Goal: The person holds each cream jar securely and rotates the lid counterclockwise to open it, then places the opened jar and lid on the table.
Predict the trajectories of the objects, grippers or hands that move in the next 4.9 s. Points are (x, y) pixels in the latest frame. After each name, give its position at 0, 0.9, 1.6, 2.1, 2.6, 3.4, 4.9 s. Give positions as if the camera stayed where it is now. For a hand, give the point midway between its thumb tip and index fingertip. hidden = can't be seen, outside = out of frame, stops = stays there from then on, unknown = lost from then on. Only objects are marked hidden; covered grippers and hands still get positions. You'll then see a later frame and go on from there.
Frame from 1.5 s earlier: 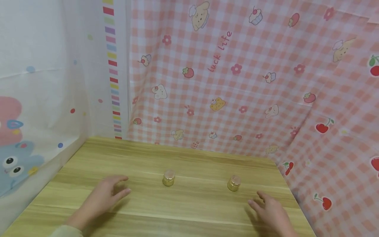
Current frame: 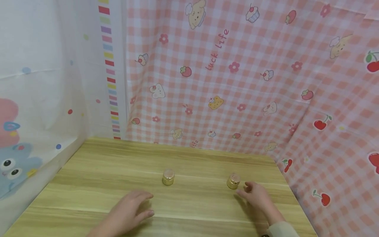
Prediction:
small gold cream jar: (232, 184) (232, 184) (232, 183) (232, 183) (236, 183) (235, 182) (219, 186)
gold jar lid with white lining: (235, 178) (235, 178) (235, 178) (235, 179) (238, 177) (234, 175) (216, 180)
left hand: (155, 199) (158, 203) (157, 204) (156, 204) (156, 205) (156, 205) (173, 200)
right hand: (237, 184) (232, 182) (228, 183) (228, 182) (232, 181) (228, 179) (213, 184)

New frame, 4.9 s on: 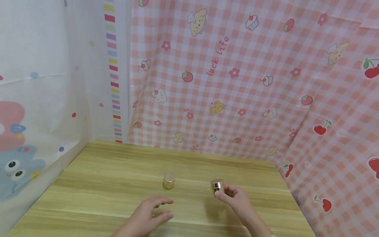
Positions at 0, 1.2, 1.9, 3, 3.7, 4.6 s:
small gold cream jar: (219, 190) (195, 209) (192, 211) stops
gold jar lid with white lining: (217, 184) (191, 205) (187, 206) stops
left hand: (173, 204) (190, 195) (191, 201) (188, 202) stops
right hand: (214, 188) (190, 207) (186, 213) (181, 211) stops

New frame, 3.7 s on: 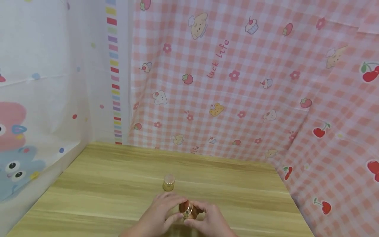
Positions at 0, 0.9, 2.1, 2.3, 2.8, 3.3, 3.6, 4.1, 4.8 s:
right hand: (183, 209) (182, 211) (181, 212) (181, 211) (181, 212) stops

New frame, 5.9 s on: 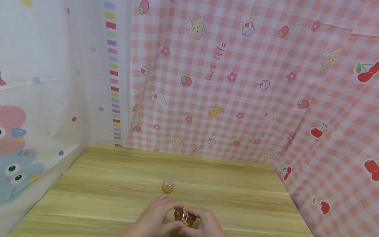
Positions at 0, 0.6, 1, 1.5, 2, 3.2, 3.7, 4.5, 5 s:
small gold cream jar: (189, 219) (189, 220) (188, 218) (189, 215) (201, 211) (228, 195) (226, 195) stops
gold jar lid with white lining: (181, 215) (179, 215) (178, 209) (171, 198) (174, 204) (207, 191) stops
left hand: (185, 211) (183, 211) (182, 204) (174, 192) (178, 200) (206, 187) (206, 187) (183, 201) (167, 185)
right hand: (179, 216) (179, 217) (181, 216) (184, 212) (196, 208) (223, 192) (222, 192) (221, 190) (188, 198)

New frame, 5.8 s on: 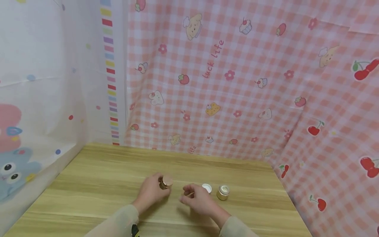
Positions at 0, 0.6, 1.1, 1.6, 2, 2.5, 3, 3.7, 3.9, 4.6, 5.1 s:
small gold cream jar: (164, 184) (169, 195) (171, 198) (170, 199) (169, 199) (168, 198) (168, 199) (167, 201) (167, 201) stops
gold jar lid with white lining: (167, 181) (175, 192) (177, 194) (177, 195) (176, 197) (175, 196) (175, 197) (174, 199) (174, 199) (174, 201) (175, 202)
left hand: (168, 183) (173, 195) (176, 197) (177, 198) (176, 200) (174, 196) (173, 198) (172, 199) (173, 199) (172, 201) (173, 202)
right hand: (180, 190) (173, 192) (177, 191) (177, 196) (174, 197) (175, 192) (175, 192) (174, 194) (174, 194) (173, 195) (173, 197)

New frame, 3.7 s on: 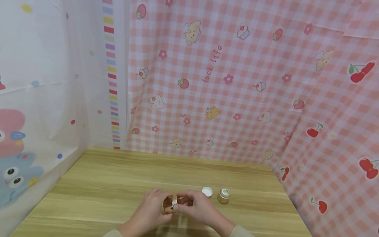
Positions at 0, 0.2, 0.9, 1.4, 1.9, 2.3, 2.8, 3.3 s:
small gold cream jar: (168, 204) (168, 205) (168, 206) (168, 208) (168, 208) (166, 204) (163, 198) (161, 187)
gold jar lid with white lining: (175, 202) (175, 203) (175, 205) (176, 206) (178, 205) (184, 203) (182, 199) (176, 189)
left hand: (173, 202) (173, 203) (173, 204) (174, 206) (172, 206) (169, 204) (166, 198) (164, 186)
right hand: (175, 197) (175, 197) (174, 198) (174, 200) (176, 201) (179, 200) (179, 197) (174, 184)

